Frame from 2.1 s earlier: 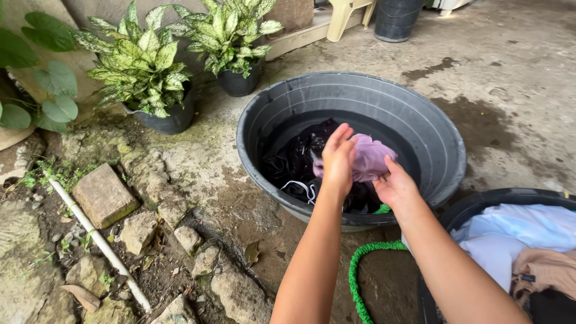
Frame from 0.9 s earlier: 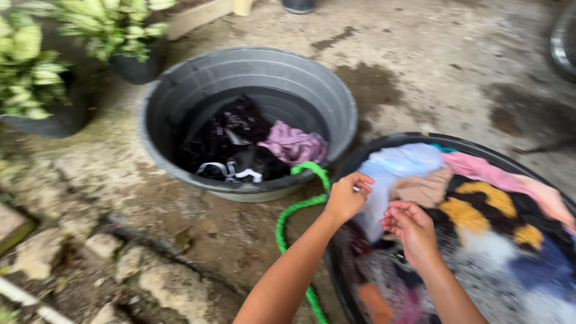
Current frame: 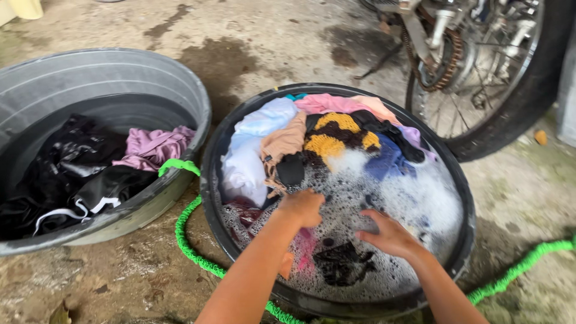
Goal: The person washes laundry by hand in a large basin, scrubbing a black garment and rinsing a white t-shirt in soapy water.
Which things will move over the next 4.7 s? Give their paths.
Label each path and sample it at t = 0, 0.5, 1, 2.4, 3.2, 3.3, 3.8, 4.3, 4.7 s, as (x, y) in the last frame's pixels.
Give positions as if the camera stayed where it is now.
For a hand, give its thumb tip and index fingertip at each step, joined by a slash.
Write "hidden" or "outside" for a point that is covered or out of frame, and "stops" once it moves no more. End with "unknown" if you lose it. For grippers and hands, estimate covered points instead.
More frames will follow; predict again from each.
black shorts: (342, 264) (342, 264) (342, 264) (353, 201) (350, 194) (342, 192) (360, 204) (351, 204) (354, 205)
left hand: (314, 218)/(320, 205) (301, 201)/(293, 176) (305, 207)/(301, 204) (311, 177)/(304, 161) (276, 179)/(280, 168) (302, 211)/(308, 206) (335, 223)/(313, 188) (304, 175)/(299, 174) (303, 166)/(297, 150)
right hand: (356, 235)/(362, 214) (347, 208)/(351, 185) (341, 247)/(335, 233) (397, 166)/(408, 155) (369, 242)/(364, 220) (376, 244)/(369, 220) (403, 199)/(406, 190) (404, 237)/(389, 195) (421, 229)/(406, 218)

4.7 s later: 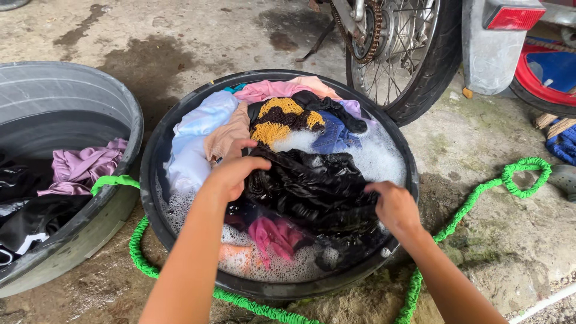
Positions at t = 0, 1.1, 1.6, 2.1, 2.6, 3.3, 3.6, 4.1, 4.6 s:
black shorts: (313, 189) (309, 203) (321, 204) (327, 159) (322, 168) (334, 148) (310, 169) (296, 210) (323, 219)
left hand: (260, 161)/(252, 145) (267, 229)/(272, 181) (278, 194)/(272, 186) (228, 123)/(237, 121) (241, 149)/(247, 153) (236, 96)/(240, 88) (220, 147)/(208, 143) (253, 223)/(272, 180) (257, 219)/(256, 195)
right hand: (382, 201)/(367, 193) (353, 215)/(341, 174) (372, 205)/(361, 172) (435, 130)/(407, 120) (398, 144)/(382, 117) (445, 112)/(413, 101) (409, 165)/(367, 127) (341, 223)/(321, 186) (342, 213)/(325, 198)

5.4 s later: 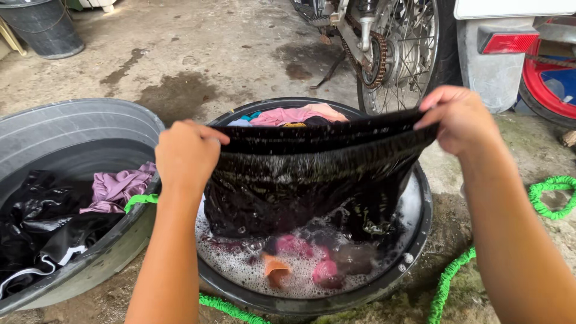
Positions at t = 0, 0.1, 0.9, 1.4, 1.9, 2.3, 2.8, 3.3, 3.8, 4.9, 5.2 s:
black shorts: (311, 176) (310, 174) (304, 220) (334, 236) (322, 217) (306, 194) (335, 152) (303, 213) (281, 210) (331, 186) (359, 148)
left hand: (209, 140)/(225, 138) (204, 133)/(222, 130) (253, 242)/(267, 215) (270, 238)/(268, 220) (329, 196)/(324, 192) (308, 150)/(310, 143) (346, 128)/(324, 112) (286, 181)/(272, 170) (260, 225)/(261, 199) (322, 129)/(319, 124) (349, 107)/(348, 95)
right hand: (421, 121)/(426, 107) (425, 106)/(433, 92) (348, 228)/(335, 206) (338, 223)/(334, 208) (344, 220)/(347, 186) (353, 201)/(363, 182) (390, 75)/(391, 74) (320, 202)/(319, 158) (314, 249)/(300, 208) (323, 237)/(339, 193) (304, 210)/(326, 186)

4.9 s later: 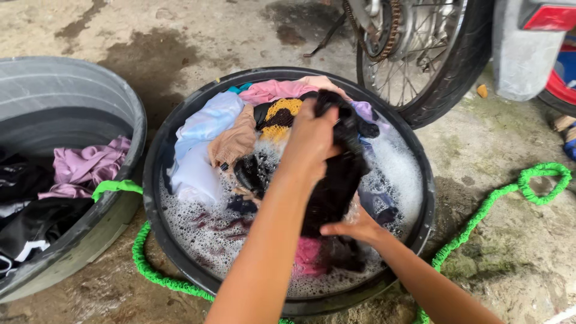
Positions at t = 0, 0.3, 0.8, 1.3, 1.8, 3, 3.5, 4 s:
black shorts: (337, 176) (374, 134) (290, 162) (320, 195) (311, 228) (344, 175) (327, 190) (336, 193)
left hand: (334, 111)/(328, 104) (377, 87)/(375, 71) (204, 153)/(215, 149) (256, 179)/(293, 200) (264, 192)/(304, 195) (310, 198)/(329, 161) (346, 237)/(353, 225) (343, 236)/(345, 218)
right hand: (325, 231)/(340, 180) (302, 200)/(327, 173) (341, 170)/(340, 143) (333, 199)/(316, 165) (332, 276)/(292, 268) (362, 137)/(351, 136) (322, 165)/(316, 162) (325, 165)/(321, 166)

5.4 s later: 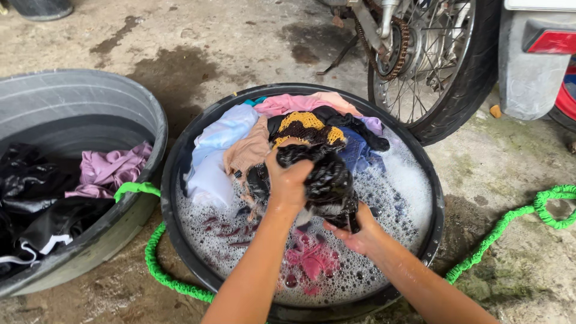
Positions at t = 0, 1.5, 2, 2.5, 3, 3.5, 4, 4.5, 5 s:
black shorts: (324, 182) (335, 181) (357, 170) (382, 222) (369, 250) (319, 185) (350, 186) (346, 229) (316, 197)
left hand: (306, 163)/(307, 157) (291, 159)/(314, 157) (316, 150)/(314, 143) (392, 226)/(386, 212) (380, 258)/(381, 237) (267, 155)/(279, 152) (296, 161)/(304, 157) (347, 207)/(349, 200) (275, 157)/(272, 156)
right hand: (340, 196)/(327, 201) (368, 186)/(376, 185) (434, 153)/(413, 174) (348, 207)/(331, 214) (355, 214)/(337, 227) (377, 170)/(356, 180) (403, 164)/(411, 174) (347, 205)/(337, 213) (356, 187)/(341, 196)

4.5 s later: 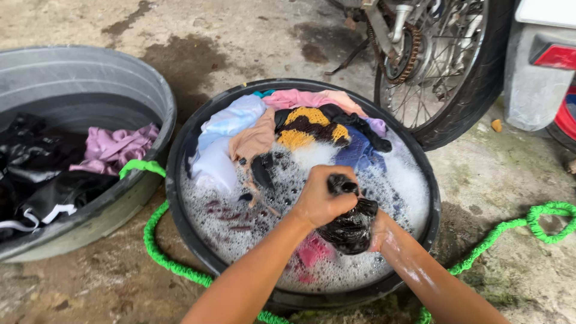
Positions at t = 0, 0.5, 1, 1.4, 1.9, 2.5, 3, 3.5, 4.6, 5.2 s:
black shorts: (348, 221) (320, 189) (297, 147) (194, 138) (114, 172) (103, 183) (105, 184) (92, 192) stops
small bright pink garment: (313, 254) (313, 254) (313, 254) (313, 254) (313, 254) (313, 254) (313, 254) (313, 254) (313, 254) (318, 229)
left hand: (351, 198)/(353, 192) (284, 147)/(281, 146) (265, 133)/(254, 135) (144, 133)/(149, 145) (61, 180)/(44, 184) (140, 188)/(141, 190) (131, 194)/(130, 193) (141, 188)/(143, 190) (296, 236)/(299, 213) (261, 212)/(260, 203)
right hand: (350, 200)/(340, 207) (359, 182)/(344, 191) (342, 158)/(335, 145) (243, 147)/(237, 133) (165, 165)/(165, 156) (158, 182)/(144, 173) (161, 183)/(165, 179) (152, 204)/(141, 183) (339, 236)/(342, 216) (370, 238)/(364, 232)

